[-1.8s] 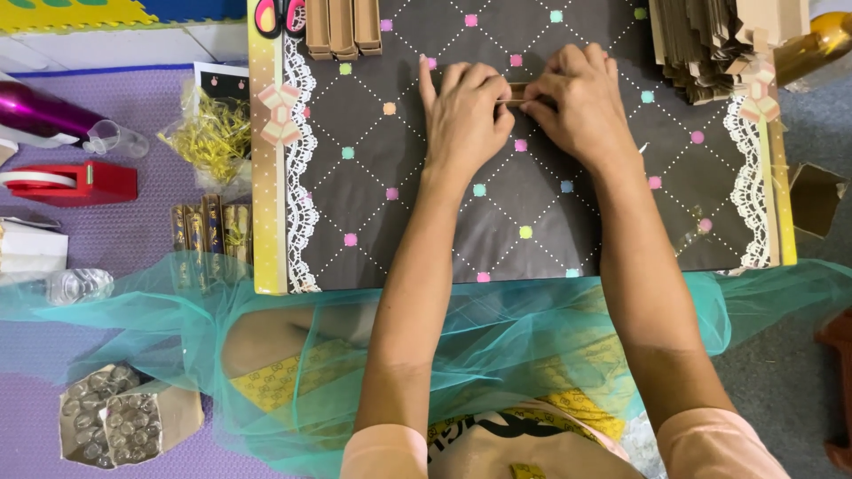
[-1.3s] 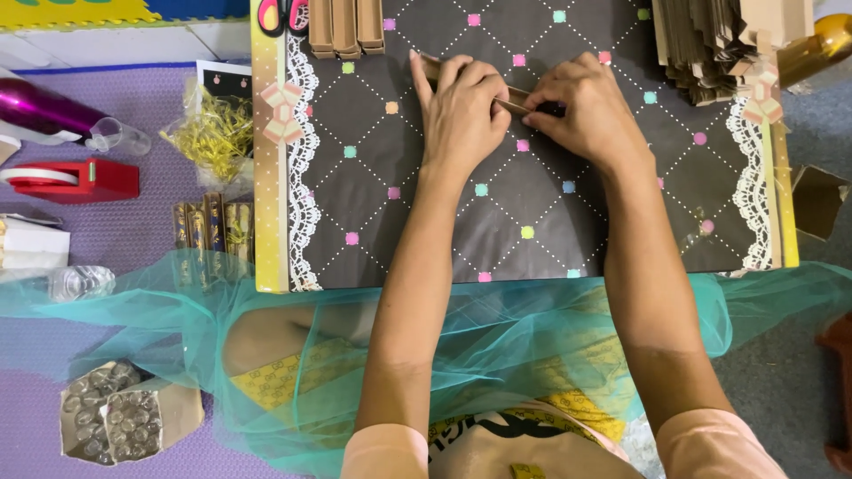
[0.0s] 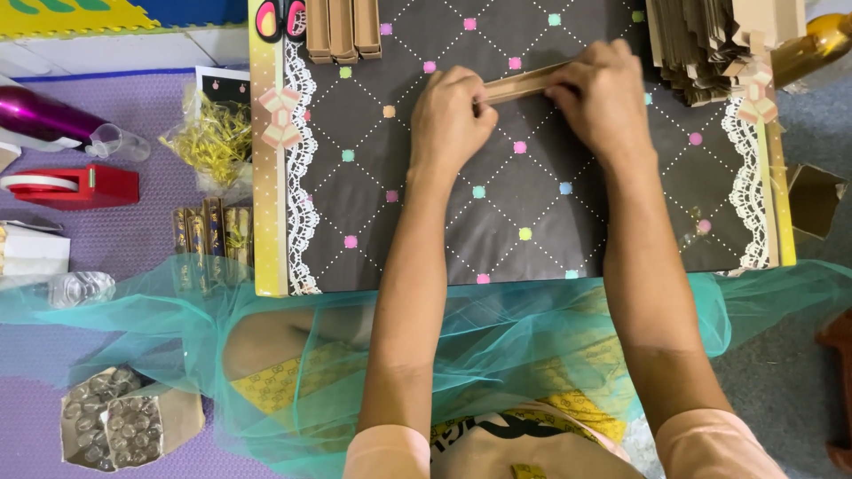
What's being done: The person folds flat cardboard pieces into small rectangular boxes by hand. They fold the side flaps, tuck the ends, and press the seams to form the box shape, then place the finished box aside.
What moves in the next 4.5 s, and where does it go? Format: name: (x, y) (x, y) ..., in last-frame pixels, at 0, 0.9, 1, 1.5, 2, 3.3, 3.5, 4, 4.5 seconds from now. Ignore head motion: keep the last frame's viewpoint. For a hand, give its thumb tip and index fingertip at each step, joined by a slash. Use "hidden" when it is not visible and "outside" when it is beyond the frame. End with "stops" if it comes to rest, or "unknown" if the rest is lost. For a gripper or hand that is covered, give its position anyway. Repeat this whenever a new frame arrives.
narrow brown cardboard box: (522, 85) (512, 89) (514, 89) (508, 94) (499, 105) (307, 8) outside stops
left hand: (479, 104)/(479, 105) (457, 103)/(459, 103) (458, 103)/(460, 102) (438, 105)/(459, 109) (461, 139)/(464, 135) (345, 40)/(316, 28) (413, 40)/(397, 17) (528, 87)/(527, 77) (527, 86)/(529, 79)
right hand: (548, 90)/(552, 76) (564, 103)/(575, 75) (567, 101)/(578, 76) (565, 92)/(566, 80) (557, 95)/(553, 62) (552, 81)/(563, 46) (587, 64)/(596, 43) (727, 8)/(743, 1) outside/(741, 1)

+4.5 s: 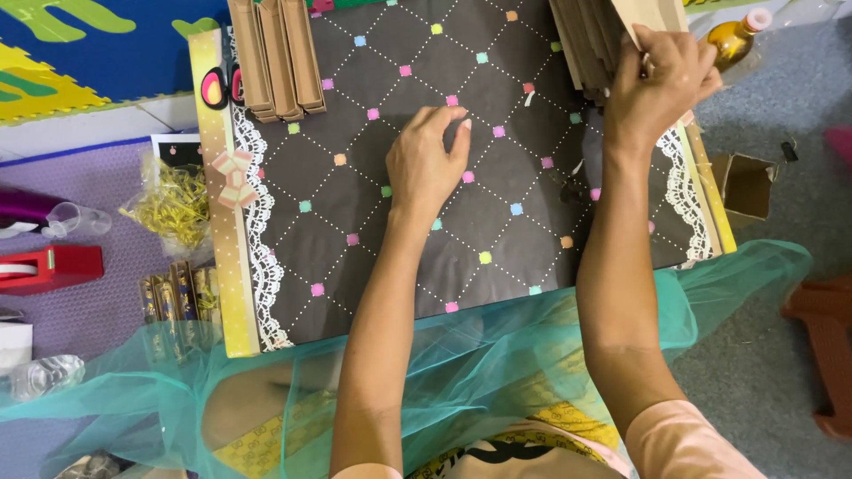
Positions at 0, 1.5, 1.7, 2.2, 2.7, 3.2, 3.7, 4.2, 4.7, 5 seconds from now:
narrow brown cardboard box: (650, 19) (451, 111) (446, 111) (457, 109) (450, 116) (451, 123) (455, 120) (451, 120) (451, 123) (451, 131)
left hand: (462, 125)/(463, 117) (452, 152)/(413, 120) (437, 151)/(408, 126) (438, 156)/(432, 122) (415, 148)/(413, 148) (415, 149)/(412, 149) (439, 147)/(443, 133) (438, 140)/(430, 134) (426, 141)/(398, 91) (430, 142)/(421, 119)
right hand: (632, 28)/(635, 31) (507, 138)/(501, 118) (504, 134)/(496, 118) (491, 142)/(472, 118) (484, 129)/(492, 120) (490, 137)/(498, 128) (473, 141)/(462, 140) (468, 137)/(474, 133) (469, 138)/(492, 73) (472, 131)/(474, 101)

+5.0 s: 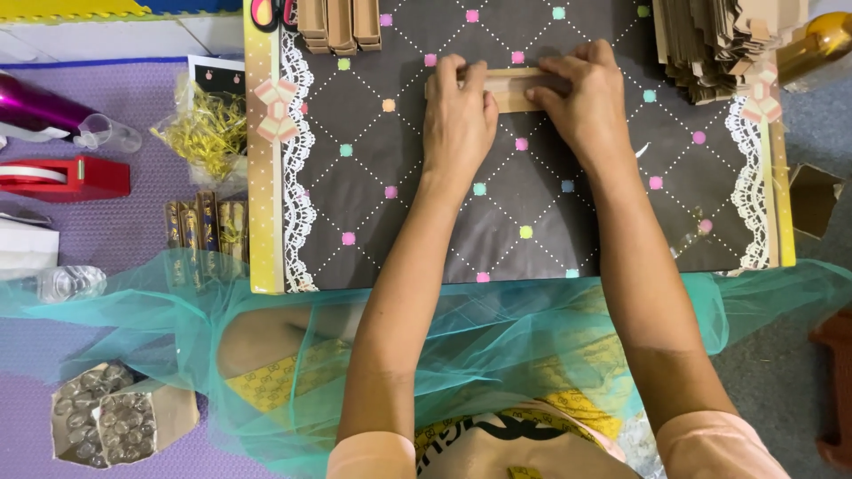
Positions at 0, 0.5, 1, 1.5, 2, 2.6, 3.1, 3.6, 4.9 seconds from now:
narrow brown cardboard box: (511, 89) (513, 82) (512, 80) (510, 81) (511, 81) (507, 86) (508, 88) (510, 93) (518, 105)
left hand: (486, 98)/(482, 70) (496, 103)/(502, 77) (509, 107)/(500, 65) (501, 108)/(494, 64) (506, 107)/(500, 67) (493, 103)/(492, 105) (493, 99)/(495, 104) (495, 105)/(493, 105) (501, 107)/(498, 104)
right hand: (533, 92)/(542, 58) (531, 96)/(513, 81) (520, 105)/(511, 71) (521, 111)/(503, 75) (531, 112)/(509, 76) (529, 102)/(521, 96) (523, 108)/(528, 97) (514, 111)/(531, 108) (544, 100)/(544, 94)

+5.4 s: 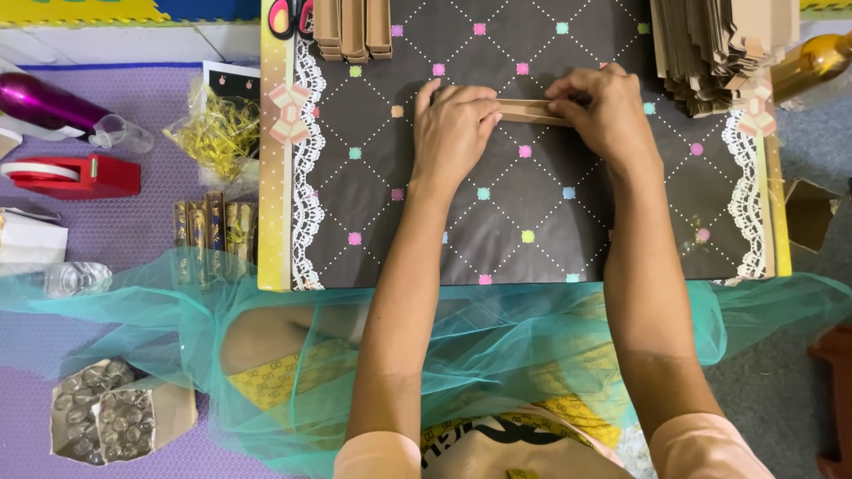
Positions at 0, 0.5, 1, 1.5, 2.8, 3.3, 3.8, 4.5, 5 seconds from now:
narrow brown cardboard box: (523, 112) (521, 106) (518, 107) (521, 141) (519, 166) stops
left hand: (496, 112)/(499, 111) (502, 121)/(508, 109) (508, 119)/(501, 121) (516, 139)/(504, 82) (520, 159)/(487, 90) (517, 160)/(505, 114) (515, 162)/(506, 113) (514, 162)/(509, 110) (514, 162)/(511, 106)
right hand: (553, 106)/(549, 94) (532, 110)/(537, 101) (537, 102)/(526, 95) (520, 117)/(530, 70) (517, 114)/(523, 96) (528, 124)/(515, 110) (508, 113)/(516, 115) (519, 113)/(515, 114) (528, 113)/(517, 115)

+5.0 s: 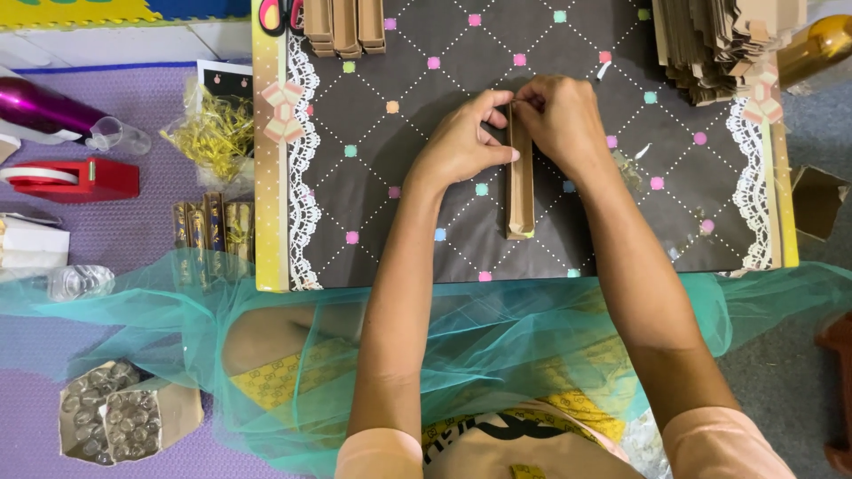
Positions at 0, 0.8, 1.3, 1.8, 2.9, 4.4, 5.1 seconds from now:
narrow brown cardboard box: (520, 168) (518, 162) (542, 121) (513, 107) (519, 104) (519, 155) (521, 164)
left hand: (515, 157)/(511, 100) (502, 134)/(506, 91) (489, 123)/(490, 89) (497, 122)/(496, 120) (511, 113)/(511, 103) (509, 142)/(503, 99) (513, 150)/(514, 100)
right hand: (529, 106)/(517, 108) (515, 105)/(519, 84) (523, 128)/(513, 97) (514, 118)/(517, 111) (520, 114)/(545, 48) (526, 106)/(516, 94) (524, 108)/(520, 109)

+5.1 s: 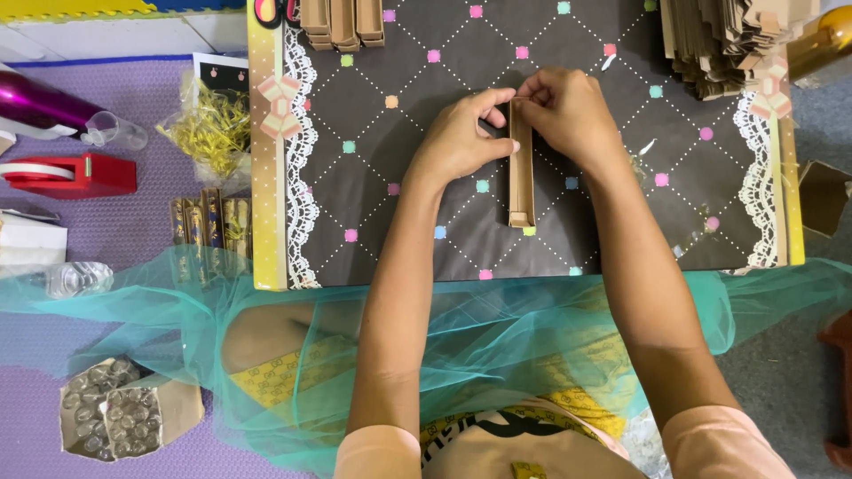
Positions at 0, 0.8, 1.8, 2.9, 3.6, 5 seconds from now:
narrow brown cardboard box: (520, 161) (519, 160) (541, 104) (510, 103) (485, 97) (524, 59)
left hand: (512, 147)/(514, 95) (511, 147)/(512, 93) (488, 117)/(487, 108) (497, 110)/(500, 110) (494, 111)/(504, 111) (479, 115)/(498, 102)
right hand: (524, 103)/(519, 105) (528, 103)/(516, 101) (515, 116)/(516, 109) (513, 119)/(521, 110) (517, 124)/(525, 112) (527, 135)/(512, 106)

